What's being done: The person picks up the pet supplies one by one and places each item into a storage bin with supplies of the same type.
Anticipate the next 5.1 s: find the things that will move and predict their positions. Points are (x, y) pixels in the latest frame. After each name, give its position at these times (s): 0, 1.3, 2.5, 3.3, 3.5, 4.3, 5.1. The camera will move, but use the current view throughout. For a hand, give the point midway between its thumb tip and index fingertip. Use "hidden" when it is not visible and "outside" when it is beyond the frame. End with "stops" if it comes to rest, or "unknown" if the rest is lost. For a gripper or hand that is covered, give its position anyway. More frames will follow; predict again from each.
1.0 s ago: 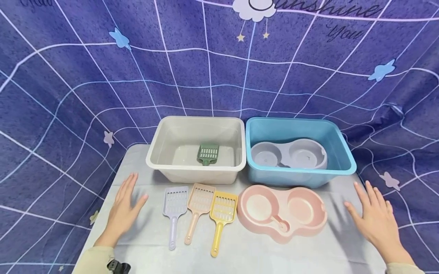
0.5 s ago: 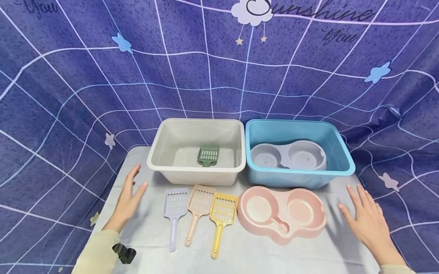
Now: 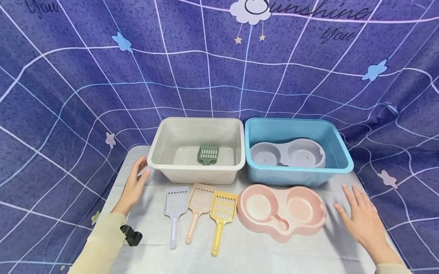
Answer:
right hand: (336, 193) (322, 196) (295, 202) (268, 207) (261, 209) (238, 221) (224, 232)

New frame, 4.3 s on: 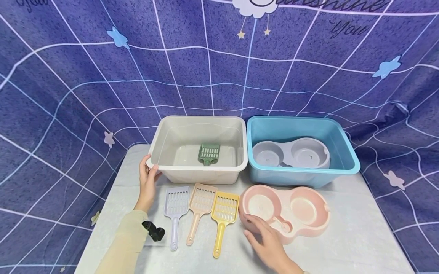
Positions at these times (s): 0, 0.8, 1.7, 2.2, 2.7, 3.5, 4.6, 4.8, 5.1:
yellow litter scoop: (224, 216) (224, 216) (224, 216) (223, 217) (223, 218) (227, 218) (227, 210) (227, 207) (226, 203)
right hand: (240, 224) (226, 235) (220, 232) (214, 234) (215, 239) (222, 239) (222, 233) (222, 231) (222, 227)

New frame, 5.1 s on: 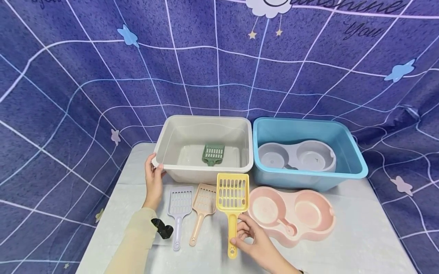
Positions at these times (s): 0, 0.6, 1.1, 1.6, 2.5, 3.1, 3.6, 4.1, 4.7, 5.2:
yellow litter scoop: (233, 204) (236, 191) (239, 177) (239, 167) (234, 147) (233, 139) (232, 136) (229, 133) (223, 143) (218, 155)
right hand: (227, 228) (229, 215) (234, 200) (233, 187) (229, 165) (227, 154) (228, 149) (226, 146) stops

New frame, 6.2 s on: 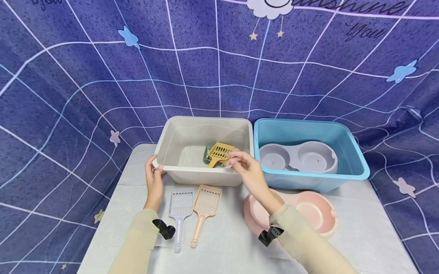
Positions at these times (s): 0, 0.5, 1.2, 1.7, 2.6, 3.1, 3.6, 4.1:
right hand: (225, 158) (222, 169) (218, 189) (214, 202) (205, 222) (203, 229) (200, 232) (199, 230)

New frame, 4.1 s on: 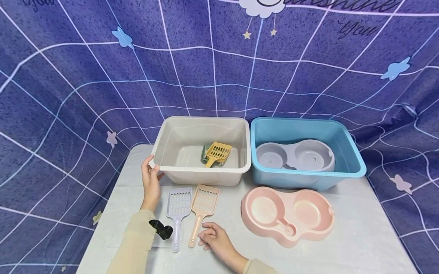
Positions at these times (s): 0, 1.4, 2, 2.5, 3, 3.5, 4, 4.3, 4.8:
peach litter scoop: (203, 209) (203, 211) (203, 214) (200, 217) (202, 214) (200, 214) (200, 208) (201, 202) (207, 190)
right hand: (196, 230) (197, 226) (197, 230) (196, 234) (198, 232) (196, 234) (197, 230) (198, 224) (203, 211)

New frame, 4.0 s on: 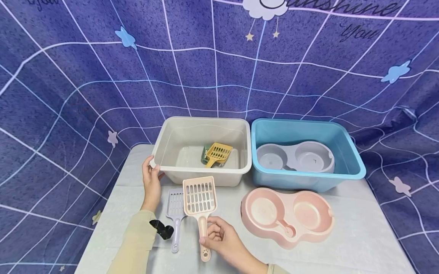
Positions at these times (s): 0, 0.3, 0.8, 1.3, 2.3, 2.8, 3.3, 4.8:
peach litter scoop: (201, 209) (203, 202) (208, 190) (214, 179) (223, 163) (226, 154) (227, 144) (222, 136)
right hand: (197, 230) (198, 224) (204, 211) (209, 199) (220, 181) (223, 170) (223, 159) (220, 149)

